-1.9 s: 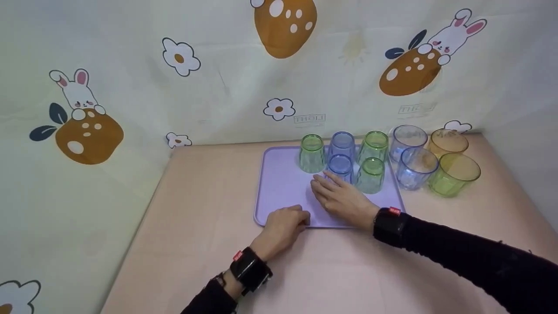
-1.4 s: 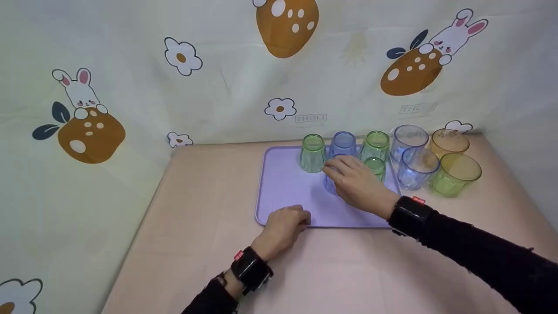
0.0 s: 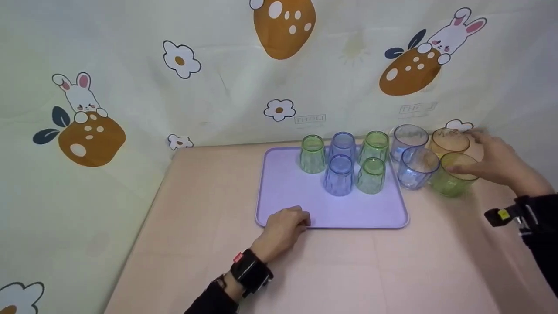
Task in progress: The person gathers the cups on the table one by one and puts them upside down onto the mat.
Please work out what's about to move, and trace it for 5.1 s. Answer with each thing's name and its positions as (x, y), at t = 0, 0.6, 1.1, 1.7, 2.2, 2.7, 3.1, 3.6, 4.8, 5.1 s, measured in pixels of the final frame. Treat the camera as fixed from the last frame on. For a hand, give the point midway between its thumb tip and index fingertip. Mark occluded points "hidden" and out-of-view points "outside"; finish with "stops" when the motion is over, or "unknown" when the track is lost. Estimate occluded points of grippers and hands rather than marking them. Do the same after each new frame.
green translucent cup: (452, 176) (455, 174) (454, 174) (465, 170) (476, 149) (453, 139) (430, 137) (399, 139) (359, 134) (349, 135)
right hand: (453, 154) (456, 174) (457, 174) (465, 167) (478, 152) (454, 143) (431, 140) (398, 142) (350, 138) (336, 138)

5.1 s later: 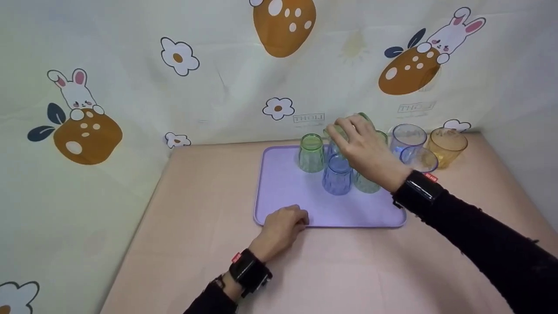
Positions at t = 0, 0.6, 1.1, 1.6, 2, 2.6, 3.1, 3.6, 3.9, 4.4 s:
green translucent cup: (349, 133) (333, 141) (323, 147) (315, 157) (310, 167) (309, 173) stops
right hand: (335, 137) (318, 148) (307, 157) (297, 169) (293, 181) (294, 189) (294, 191) (290, 191) (291, 193) (288, 202)

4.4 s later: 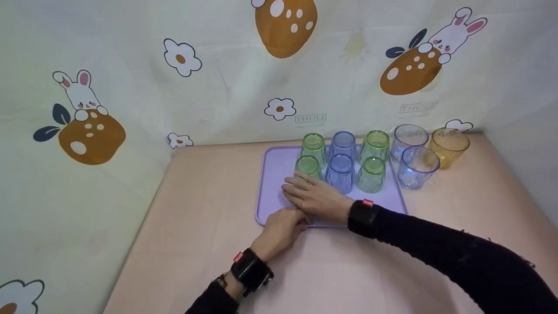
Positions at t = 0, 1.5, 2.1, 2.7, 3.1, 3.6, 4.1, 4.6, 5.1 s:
amber translucent cup: (448, 147) (448, 147) (448, 147) (449, 147) (450, 147) (450, 146) (453, 145) (470, 129) (455, 111)
right hand: (289, 202) (396, 121) (444, 127) (452, 143) (448, 144) (446, 146) (450, 145) (469, 129) (452, 113)

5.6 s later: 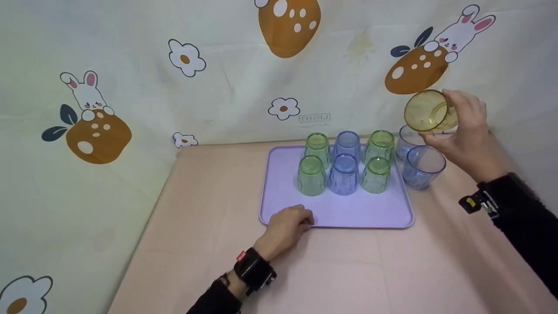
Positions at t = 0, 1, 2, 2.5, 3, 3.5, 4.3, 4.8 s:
amber translucent cup: (432, 113) (397, 149) (387, 180) (382, 190) (379, 193) stops
right hand: (429, 117) (390, 166) (376, 198) (371, 207) (374, 212) (372, 209) (382, 196) (422, 162)

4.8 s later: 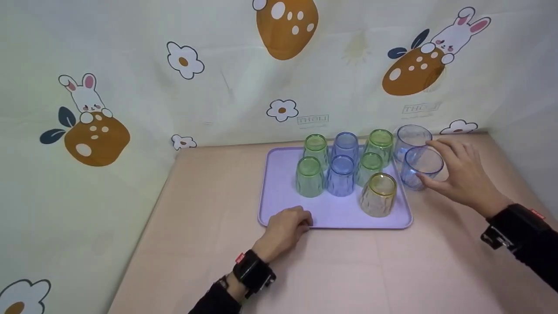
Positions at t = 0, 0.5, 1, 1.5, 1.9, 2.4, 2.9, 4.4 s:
blue translucent cup: (420, 168) (420, 168) (420, 170) (420, 170) (421, 170) (422, 170) (422, 169) (419, 147)
right hand: (420, 163) (434, 162) (424, 169) (419, 171) (418, 171) (418, 171) (418, 172) (418, 155)

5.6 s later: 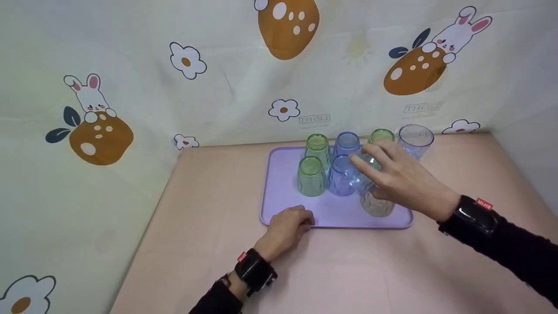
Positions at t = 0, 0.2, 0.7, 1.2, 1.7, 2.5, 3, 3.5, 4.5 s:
blue translucent cup: (366, 172) (355, 177) (346, 189) (345, 196) (346, 199) stops
right hand: (359, 175) (353, 174) (338, 193) (333, 206) (336, 208) (334, 210) (334, 210) (333, 216) (382, 147)

